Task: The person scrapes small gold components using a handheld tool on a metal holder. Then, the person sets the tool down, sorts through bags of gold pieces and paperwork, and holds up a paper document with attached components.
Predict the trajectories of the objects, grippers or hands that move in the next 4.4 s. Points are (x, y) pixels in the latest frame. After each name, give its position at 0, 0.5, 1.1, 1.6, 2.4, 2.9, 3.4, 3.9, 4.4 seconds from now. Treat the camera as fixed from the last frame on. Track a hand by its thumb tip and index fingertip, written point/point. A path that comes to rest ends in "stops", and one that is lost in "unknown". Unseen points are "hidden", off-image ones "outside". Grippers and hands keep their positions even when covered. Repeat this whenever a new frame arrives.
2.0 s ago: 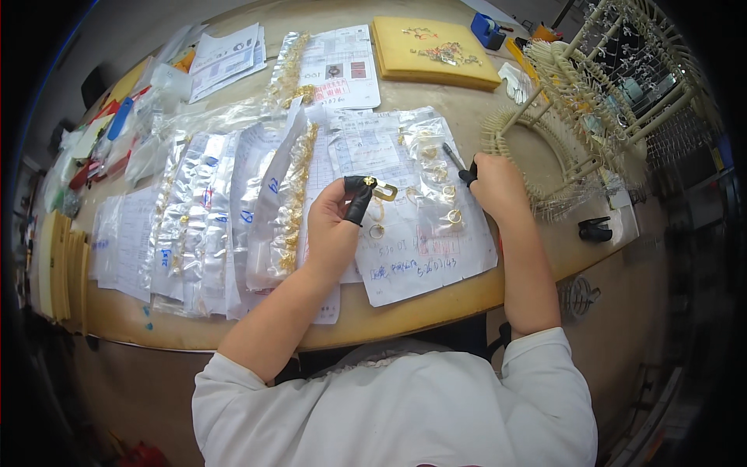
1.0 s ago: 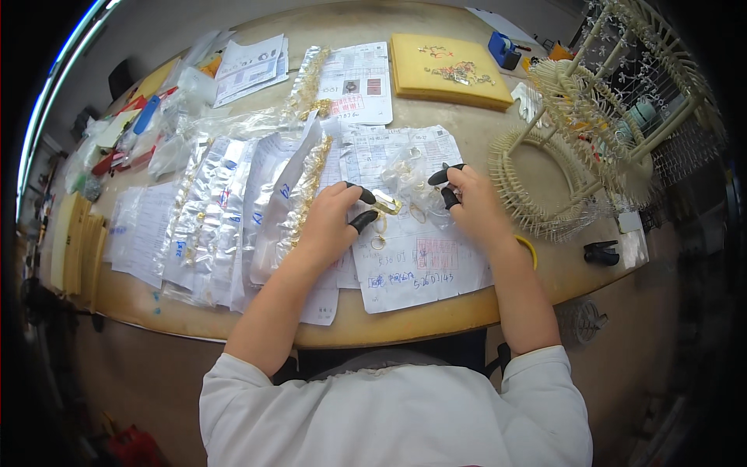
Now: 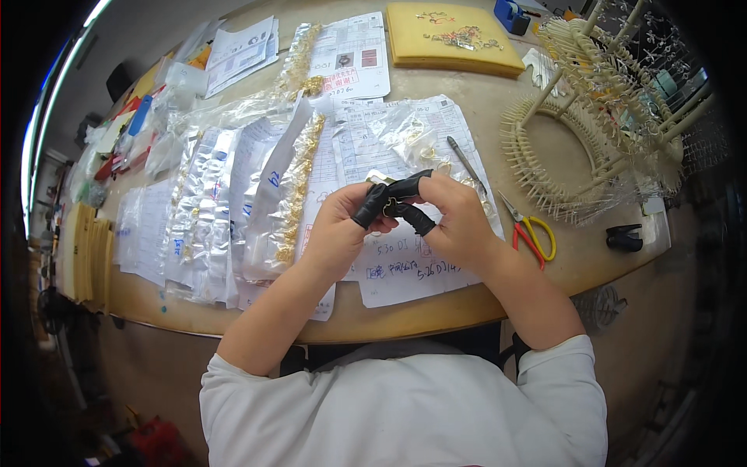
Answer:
metal scraping tool: (467, 165) (467, 164) (486, 121) (453, 195) (448, 222) (448, 225) (446, 230) stops
left hand: (387, 204)/(394, 196) (384, 218)/(389, 205) (387, 216)/(390, 206) (377, 216)/(387, 207) (377, 216)/(386, 204) (368, 222)/(380, 205) stops
right hand: (417, 216)/(414, 201) (491, 173)/(490, 163) (486, 147)/(487, 132) (424, 201)/(418, 187) (414, 217)/(420, 208) stops

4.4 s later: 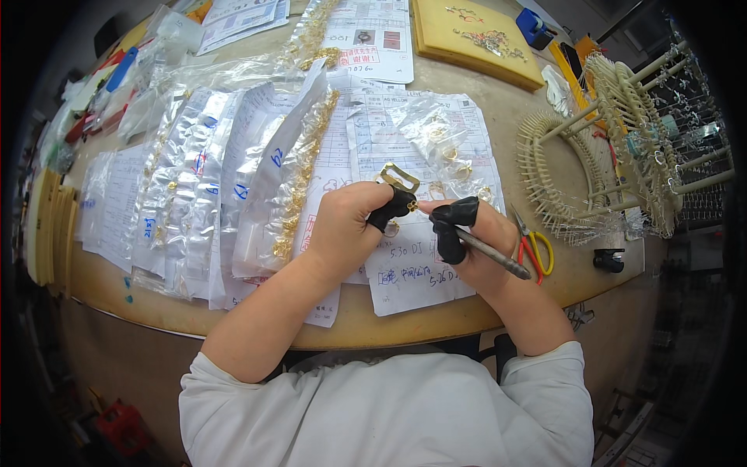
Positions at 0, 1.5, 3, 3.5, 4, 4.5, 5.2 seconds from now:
left hand: (381, 219)/(395, 202) (384, 222)/(396, 205) (390, 217)/(398, 202) (412, 222)/(414, 206) stops
right hand: (435, 224)/(444, 216) (435, 225)/(444, 218) (449, 216)/(450, 213) (440, 221)/(446, 211) (438, 222)/(443, 214) stops

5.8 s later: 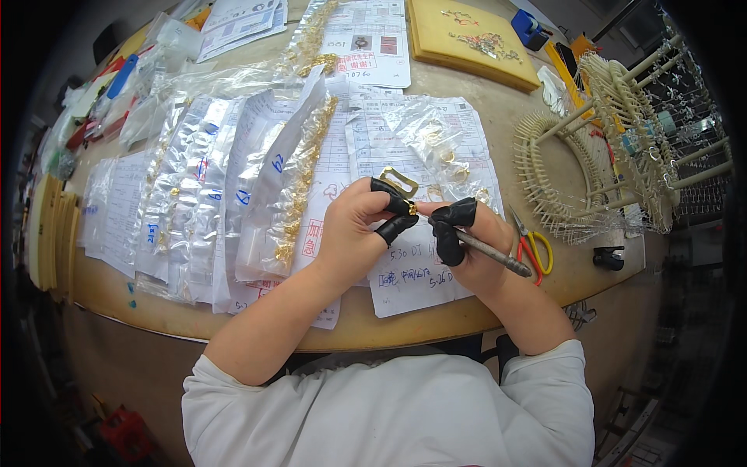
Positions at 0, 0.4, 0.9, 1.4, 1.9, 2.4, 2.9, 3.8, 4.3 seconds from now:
metal scraping tool: (476, 244) (476, 244) (473, 248) (467, 255) (467, 255) (465, 255) (466, 255) (483, 225) (483, 226)
right hand: (436, 228)/(446, 222) (436, 226)/(445, 223) (432, 226)/(439, 216) (429, 232)/(438, 220) (428, 232)/(440, 220) (428, 233)/(440, 222) (429, 232)/(442, 222) (442, 214)/(436, 204) (441, 214)/(436, 206)

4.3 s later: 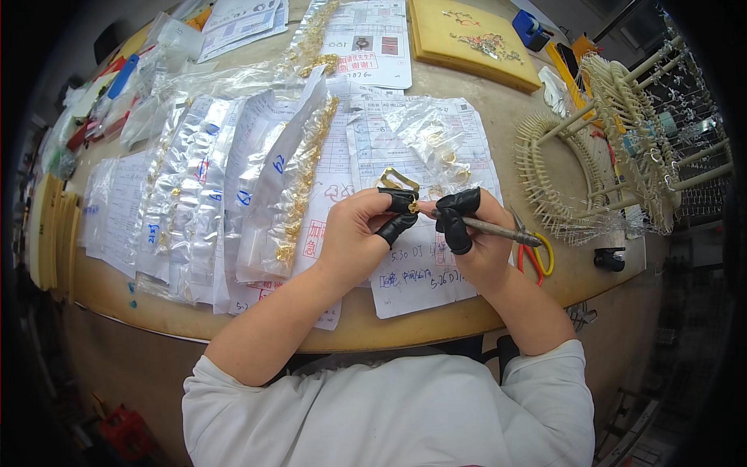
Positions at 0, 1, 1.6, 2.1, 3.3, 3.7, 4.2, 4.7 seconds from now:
metal scraping tool: (484, 226) (486, 224) (531, 165) (479, 159) (460, 123) (460, 123) (482, 158) (499, 211)
clear plastic bag strip of gold rings: (441, 149) (441, 149) (441, 149) (441, 149) (429, 155) (423, 148) stops
left hand: (409, 223)/(414, 207) (408, 223)/(411, 209) (397, 213)/(403, 196) (392, 197)/(397, 180) (363, 188)/(363, 171) (399, 206)/(404, 184) (385, 203)/(400, 178) (403, 208)/(405, 185)
right hand: (443, 215)/(437, 207) (443, 215)/(438, 209) (496, 163)/(492, 165) (492, 174)/(495, 163) (469, 129)/(470, 121) (426, 204)/(429, 195) (504, 179)/(501, 166) (470, 199)/(470, 188)

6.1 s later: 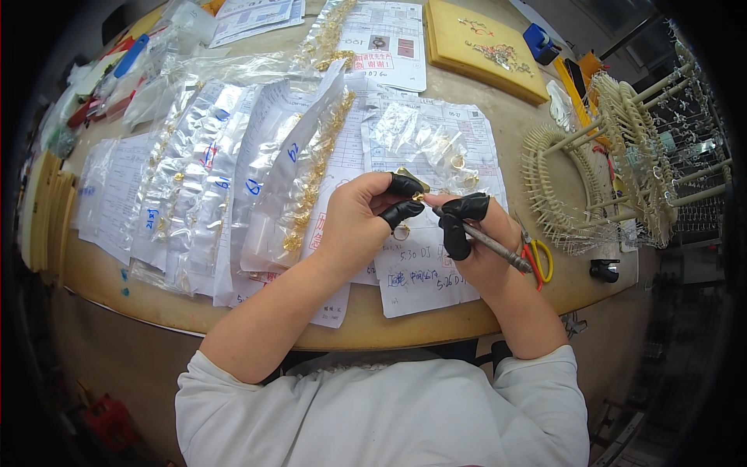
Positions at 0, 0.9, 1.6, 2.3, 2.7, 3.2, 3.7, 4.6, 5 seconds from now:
metal scraping tool: (480, 237) (467, 248) stops
right hand: (443, 218)/(450, 209) (436, 226)/(447, 213) (436, 225)/(451, 213) (436, 228)/(452, 219) stops

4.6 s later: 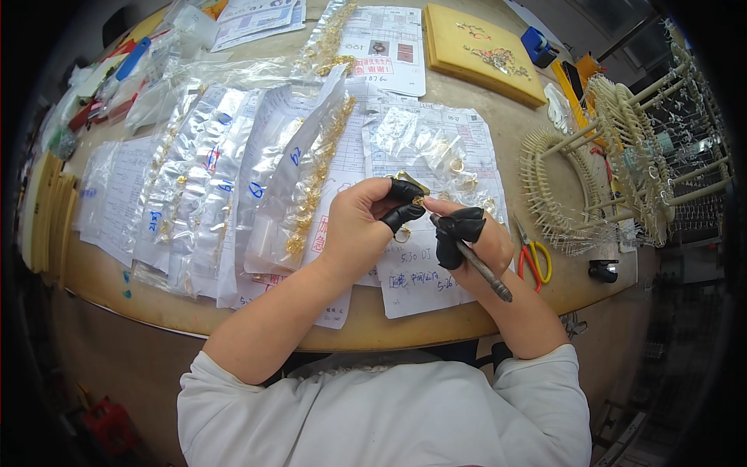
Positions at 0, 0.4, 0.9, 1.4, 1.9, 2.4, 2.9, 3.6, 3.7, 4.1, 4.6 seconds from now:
metal scraping tool: (468, 255) (467, 253) (465, 256) (468, 251) (469, 254) (468, 254) (523, 189) hidden hidden hidden (485, 166)
clear plastic bag strip of gold rings: (432, 153) (432, 153) (432, 153) (432, 153) (432, 153) (432, 153) (432, 153) (428, 149) (432, 148) (458, 163) (465, 184)
left hand: (417, 212)/(418, 196) (416, 211)/(417, 196) (414, 211)/(416, 197) (418, 210)/(419, 193) (417, 212)/(418, 196) (416, 213)/(418, 196) (385, 191)/(397, 163) (379, 169)/(374, 157) (380, 168)/(375, 157) (376, 180)/(380, 166) (364, 181)/(371, 164)
right hand: (436, 232)/(451, 228) (435, 234)/(448, 226) (433, 236)/(448, 229) (436, 232)/(450, 225) (436, 231)/(450, 227) (436, 232)/(450, 226) (489, 177)/(493, 170) (451, 169)/(452, 144) (447, 163)/(446, 138) (461, 146)/(466, 124) (487, 222)/(500, 196)

